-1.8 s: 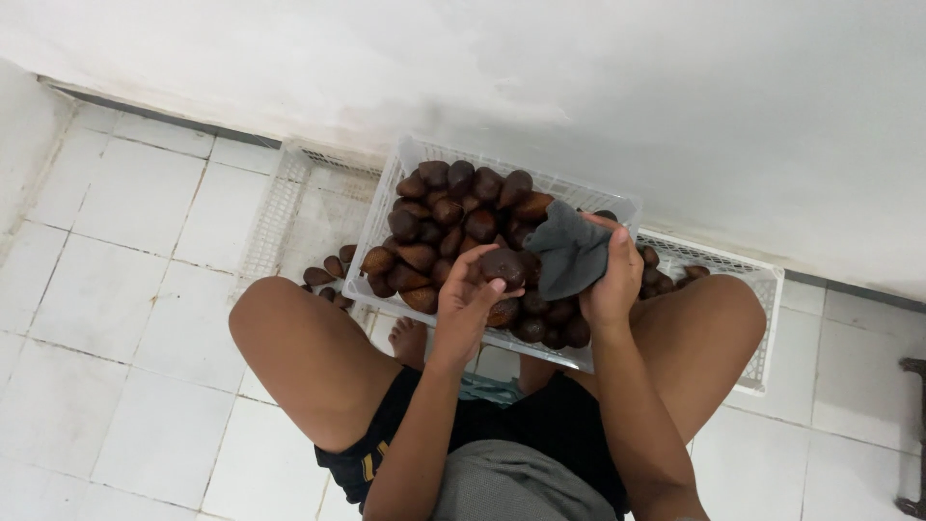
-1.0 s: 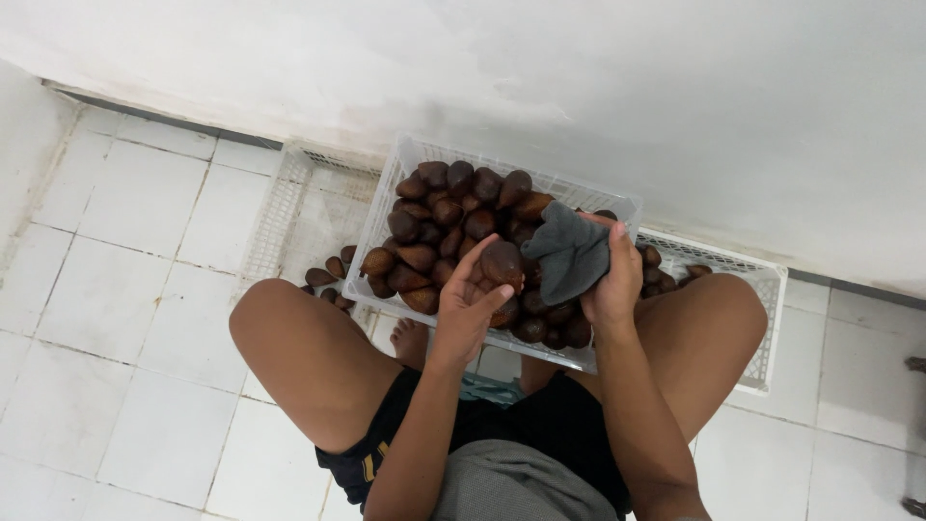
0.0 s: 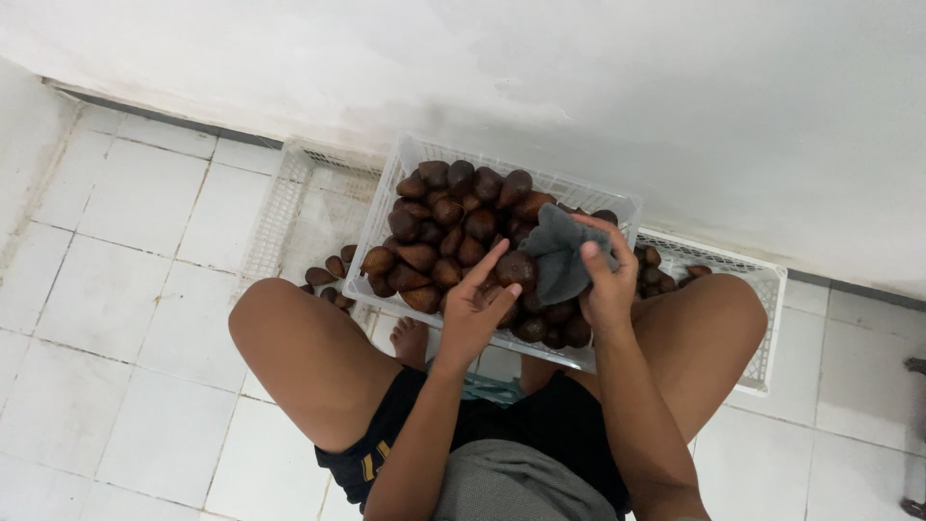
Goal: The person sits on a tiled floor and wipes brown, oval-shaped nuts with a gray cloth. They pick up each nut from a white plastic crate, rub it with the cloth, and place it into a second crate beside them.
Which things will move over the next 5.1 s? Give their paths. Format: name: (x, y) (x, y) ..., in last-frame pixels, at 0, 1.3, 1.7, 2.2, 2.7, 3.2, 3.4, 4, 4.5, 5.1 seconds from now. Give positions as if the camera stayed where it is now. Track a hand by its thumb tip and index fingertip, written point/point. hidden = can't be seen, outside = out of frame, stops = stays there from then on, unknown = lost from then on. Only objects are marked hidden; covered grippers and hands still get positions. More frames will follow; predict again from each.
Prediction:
gray cloth: (563, 253) (542, 259) (545, 259) (552, 257) (552, 253) (554, 252) (554, 253) (545, 251) (354, 279) (273, 304)
brown oval nut: (515, 271) (499, 271) (500, 272) (499, 267) (492, 266) (491, 269) (478, 269) (442, 266) (252, 223) (257, 280)
left hand: (515, 286)/(501, 242) (513, 284)/(489, 251) (513, 279)/(498, 260) (511, 277)/(498, 263) (500, 279)/(488, 267) (499, 288)/(478, 265) (484, 284)/(460, 256) (433, 275)/(423, 251) (259, 228)/(222, 200) (261, 266)/(240, 264)
right hand: (588, 238)/(581, 216) (536, 273)/(523, 262) (540, 276)/(526, 266) (542, 280)/(533, 270) (546, 266)/(535, 258) (551, 262)/(541, 251) (548, 260)/(542, 247) (538, 253)/(538, 241) (350, 268)/(351, 220) (245, 297)/(271, 251)

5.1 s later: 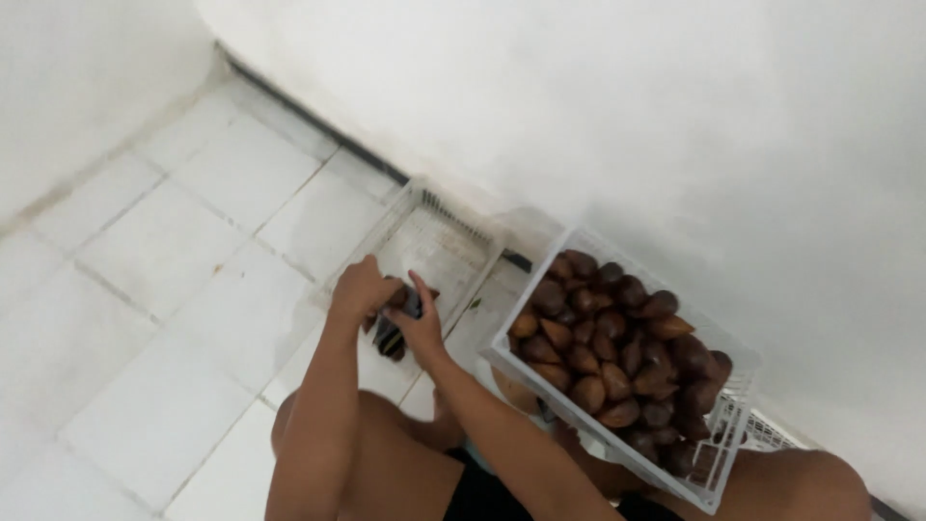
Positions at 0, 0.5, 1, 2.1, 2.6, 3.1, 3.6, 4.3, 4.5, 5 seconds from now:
gray cloth: (396, 321) (403, 334) (399, 340) (394, 295) (506, 309) (651, 358) (686, 395) (674, 384) (675, 374) (808, 371)
left hand: (411, 283)/(379, 272) (414, 265)/(393, 257) (410, 231)/(388, 226) (420, 237)/(395, 239) (509, 213)/(486, 257) (648, 346)/(641, 308) (666, 399)/(678, 359) (665, 381)/(672, 364) (677, 376)/(674, 348) (636, 311)/(634, 308)
right hand: (380, 306)/(409, 270) (394, 299)/(412, 296) (373, 314)/(382, 320) (398, 275)/(419, 251) (517, 306)/(527, 272) (684, 348)/(699, 320) (726, 359)/(738, 330) (687, 391)/(702, 351) (684, 379)/(687, 350) (838, 377)/(822, 361)

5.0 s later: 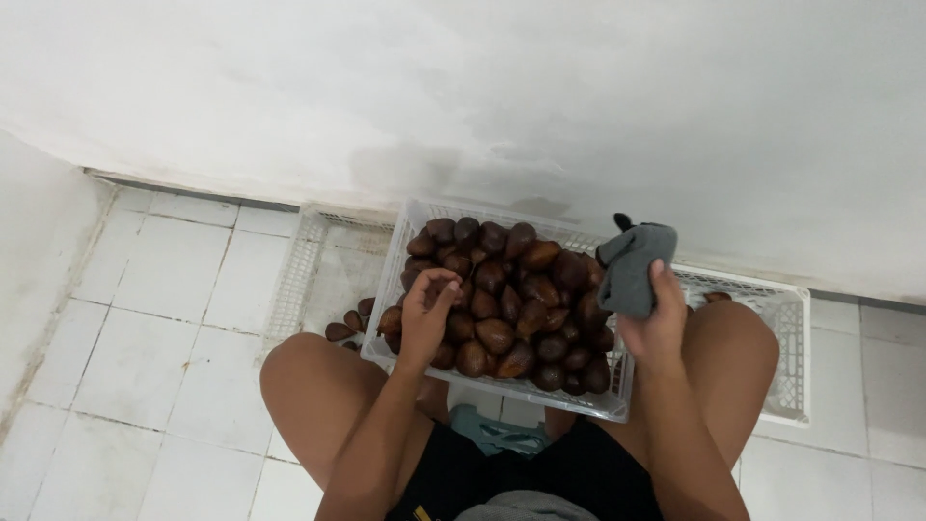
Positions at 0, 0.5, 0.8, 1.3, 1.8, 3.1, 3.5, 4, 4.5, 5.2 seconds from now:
gray cloth: (634, 266) (561, 292) (530, 328) (562, 298) (645, 266) (657, 274) (632, 277) (578, 291) (567, 291) (590, 283)
brown oval nut: (412, 279) (412, 279) (412, 279) (412, 279) (412, 279) (412, 279) (412, 279) (412, 279) (436, 285) (474, 296)
left hand: (453, 282)/(455, 278) (510, 310)/(504, 280) (509, 321)/(512, 299) (469, 278)/(462, 266) (434, 294)/(428, 272) (480, 249)/(476, 250) (393, 257)/(392, 260) (403, 296)/(388, 296) (433, 295)/(420, 269) (468, 281)/(482, 277)
right hand: (657, 262)/(647, 249) (555, 293)/(581, 266) (518, 342)/(531, 313) (560, 292)/(566, 286) (666, 256)/(662, 250) (677, 265)/(672, 259) (646, 263)/(647, 255) (583, 279)/(594, 267) (569, 275)/(577, 262) (622, 270)/(609, 253)

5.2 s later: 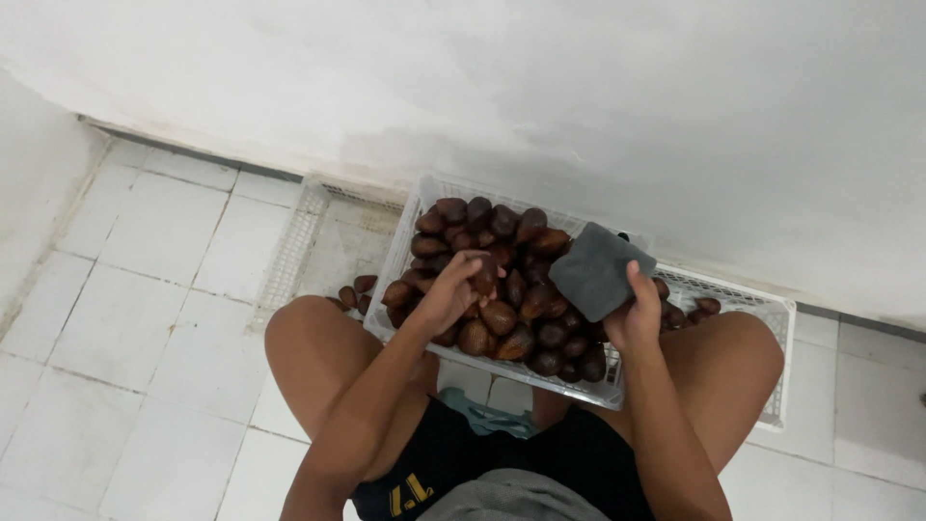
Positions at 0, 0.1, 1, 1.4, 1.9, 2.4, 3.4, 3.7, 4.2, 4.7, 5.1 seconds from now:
gray cloth: (598, 271) (593, 269) (554, 273) (562, 267) (568, 268) (574, 266) (572, 268) (563, 272) (504, 294) (524, 291) (510, 282)
brown oval nut: (483, 274) (491, 280) (484, 276) (490, 279) (496, 287) (489, 285) (489, 282) (490, 285) (476, 298) (513, 294) (487, 290)
left hand: (480, 257)/(492, 256) (490, 272)/(494, 265) (488, 288)/(493, 256) (494, 303)/(493, 255) (499, 304)/(501, 265) (484, 302)/(491, 273) (492, 294)/(483, 269) (486, 286)/(494, 259) (494, 303)/(486, 292) (510, 309)/(513, 292) (497, 298)/(489, 278)
right hand: (632, 260)/(619, 243) (618, 268)/(619, 247) (570, 271)/(575, 271) (584, 263)/(584, 264) (594, 261)/(590, 260) (605, 256)/(598, 248) (603, 257)/(595, 252) (588, 260)/(583, 256) (480, 355)/(486, 303) (551, 258)/(517, 260) (489, 328)/(507, 273)

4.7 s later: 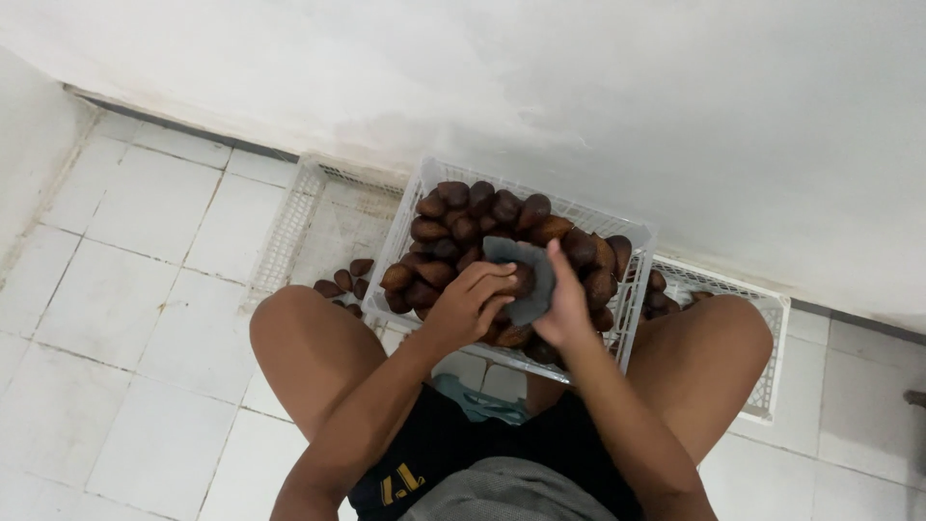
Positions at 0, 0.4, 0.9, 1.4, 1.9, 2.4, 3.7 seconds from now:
gray cloth: (527, 276) (515, 267) (533, 281) (523, 270) (543, 276) (546, 281) (523, 271)
brown oval nut: (517, 279) (489, 275) (502, 269) (496, 274) (501, 284) (485, 282) (496, 297)
left hand: (513, 295)/(517, 277) (499, 284)/(491, 263) (500, 285)/(490, 264) (497, 284)/(491, 256) (492, 295)/(496, 265) (493, 299)/(492, 260) (499, 314)/(505, 278)
right hand: (555, 243)/(519, 246) (492, 313)/(512, 257) (569, 248)/(525, 246) (557, 289)/(536, 244) (591, 257)/(552, 261) (600, 263)/(563, 260) (528, 285)/(527, 252)

